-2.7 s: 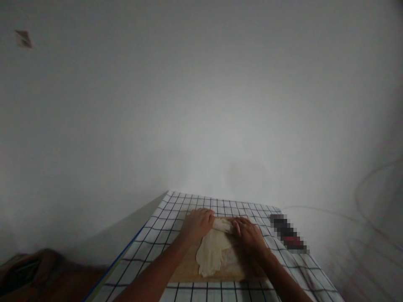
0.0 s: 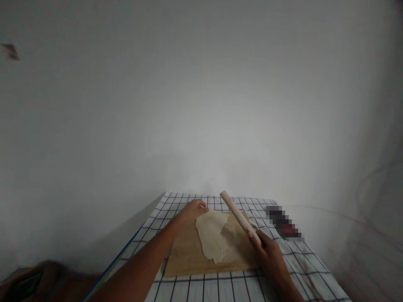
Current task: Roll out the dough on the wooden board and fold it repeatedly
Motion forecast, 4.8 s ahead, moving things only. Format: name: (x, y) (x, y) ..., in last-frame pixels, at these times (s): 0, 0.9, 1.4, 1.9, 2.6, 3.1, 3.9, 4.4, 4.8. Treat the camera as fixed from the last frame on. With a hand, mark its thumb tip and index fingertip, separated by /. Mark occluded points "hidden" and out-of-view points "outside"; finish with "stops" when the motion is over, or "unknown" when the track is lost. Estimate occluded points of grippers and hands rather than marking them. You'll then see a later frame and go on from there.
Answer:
wooden rolling pin: (241, 219) (226, 242) (228, 254) (227, 259) (224, 238) (224, 255) (228, 246) (216, 229) (219, 232)
left hand: (210, 207)/(206, 207) (214, 229)/(216, 214) (217, 235)/(222, 220) (214, 242)/(218, 224) (212, 223)/(213, 210) (214, 237)/(220, 221) (215, 235)/(221, 218) (209, 216)/(210, 207) (209, 218)/(212, 206)
right hand: (249, 235)/(253, 247) (240, 226)/(235, 220) (247, 257)/(241, 240) (245, 266)/(239, 245) (237, 220)/(232, 214) (243, 266)/(240, 248) (246, 233)/(241, 230) (223, 208)/(219, 204) (228, 215)/(224, 207)

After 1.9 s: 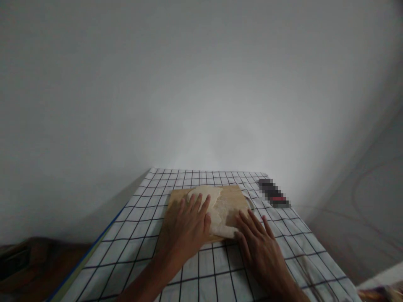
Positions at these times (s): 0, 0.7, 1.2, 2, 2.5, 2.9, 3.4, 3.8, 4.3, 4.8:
wooden rolling pin: (221, 231) (217, 211) (218, 227) (222, 219) (209, 203) (212, 206) (218, 228) (214, 212) (203, 201) (211, 209)
left hand: (208, 217)/(211, 199) (205, 198)/(205, 185) (207, 212)/(213, 196) (208, 210)/(214, 194) (201, 192)/(202, 182) (202, 194)/(204, 182) (206, 221)/(211, 201) (204, 204)/(202, 190) (196, 188)/(192, 181) (202, 199)/(202, 186)
right hand: (239, 236)/(233, 218) (230, 194)/(225, 188) (237, 236)/(234, 220) (239, 206)/(234, 203) (215, 183)/(211, 179) (221, 189)/(216, 182) (237, 237)/(232, 220) (228, 200)/(225, 192) (208, 183)/(204, 179) (224, 197)/(221, 192)

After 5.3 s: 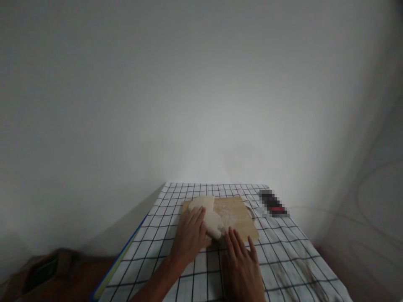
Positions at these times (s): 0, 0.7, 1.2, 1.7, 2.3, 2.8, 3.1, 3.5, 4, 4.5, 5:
wooden rolling pin: (212, 232) (211, 213) (215, 215) (222, 236) (241, 184) (245, 181) (246, 181) (242, 181) (242, 182) (254, 180) (243, 184)
flat sheet of pale dough: (206, 215) (206, 215) (206, 215) (206, 215) (205, 218) (206, 214) (207, 218) (216, 221) (221, 221) (225, 210) (215, 216)
left hand: (205, 227)/(208, 212) (204, 204)/(203, 195) (206, 210)/(208, 199) (208, 250)/(212, 228) (194, 197)/(192, 200) (203, 199)/(201, 194) (205, 198)/(204, 203) (216, 210)/(217, 201) (220, 207)/(220, 199) (225, 217)/(226, 212) (203, 201)/(205, 197)
right hand: (226, 255)/(223, 234) (219, 197)/(218, 193) (226, 205)/(223, 200) (242, 241)/(234, 231) (246, 200)/(245, 204) (245, 191)/(244, 197) (246, 192)/(245, 198) (243, 192)/(243, 199) (239, 195)/(240, 198) (239, 194)/(247, 199) (240, 195)/(242, 200)

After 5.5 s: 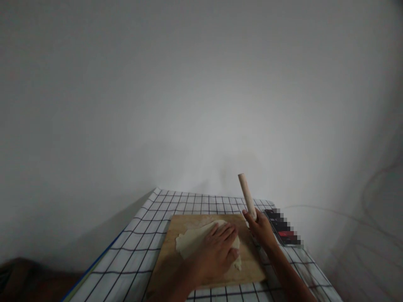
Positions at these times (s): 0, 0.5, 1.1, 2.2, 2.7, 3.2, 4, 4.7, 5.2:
wooden rolling pin: (249, 200) (235, 236) (231, 241) hidden (233, 234) (229, 235) (237, 242) (230, 230) (235, 236)
left hand: (238, 253)/(241, 233) (213, 216)/(218, 215) (217, 221)/(220, 217) unknown
right hand: (244, 212)/(248, 219) (251, 230)/(255, 243) (240, 219)/(238, 220) unknown

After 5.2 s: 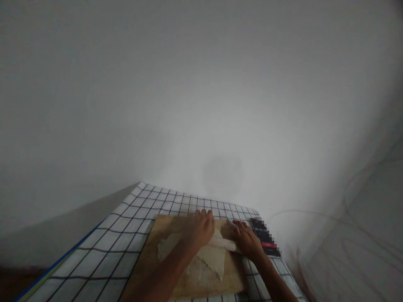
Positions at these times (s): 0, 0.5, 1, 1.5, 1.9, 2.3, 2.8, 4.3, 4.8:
wooden rolling pin: (220, 242) (220, 256) (217, 240) (215, 234) (221, 245) (222, 258) (215, 234) (221, 242) (247, 223)
left hand: (212, 218)/(211, 218) (213, 238)/(213, 231) (209, 221)/(209, 218) (208, 213)/(205, 213) (212, 225)/(212, 220) (215, 245)/(216, 228) (211, 214)/(208, 210) (210, 221)/(214, 220) (203, 244)/(194, 230)
right hand: (238, 233)/(231, 228) (241, 263)/(232, 252) (232, 230)/(227, 227) (228, 215)/(227, 214) (237, 235)/(233, 228) (240, 256)/(236, 243) (228, 218)/(225, 216) (239, 233)/(236, 239) (259, 229)/(254, 247)

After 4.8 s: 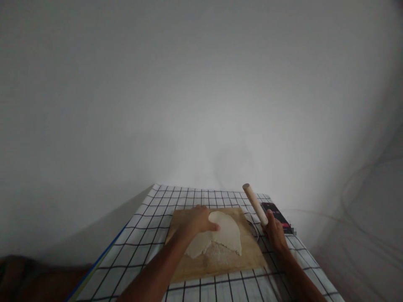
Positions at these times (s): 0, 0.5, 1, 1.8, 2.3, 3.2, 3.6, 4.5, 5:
wooden rolling pin: (258, 207) (246, 215) (232, 241) (234, 247) (235, 253) (224, 252) (227, 261) (223, 243) (227, 256)
flat sheet of pale dough: (216, 232) (211, 230) (206, 231) stops
left hand: (218, 231)/(209, 220) (212, 209)/(208, 210) (225, 224)/(224, 219) (225, 236)/(226, 219) (227, 252)/(224, 233) (213, 246)/(219, 228) (217, 260)/(221, 235) (211, 229)/(213, 217) (221, 254)/(222, 234)
right hand: (269, 211)/(267, 228) (260, 214)/(261, 231) (247, 225)/(249, 234) (251, 235)/(244, 225) (251, 235)/(249, 219) (241, 240)/(234, 227) (246, 259)/(238, 238) (235, 223)/(229, 216) (243, 253)/(237, 238)

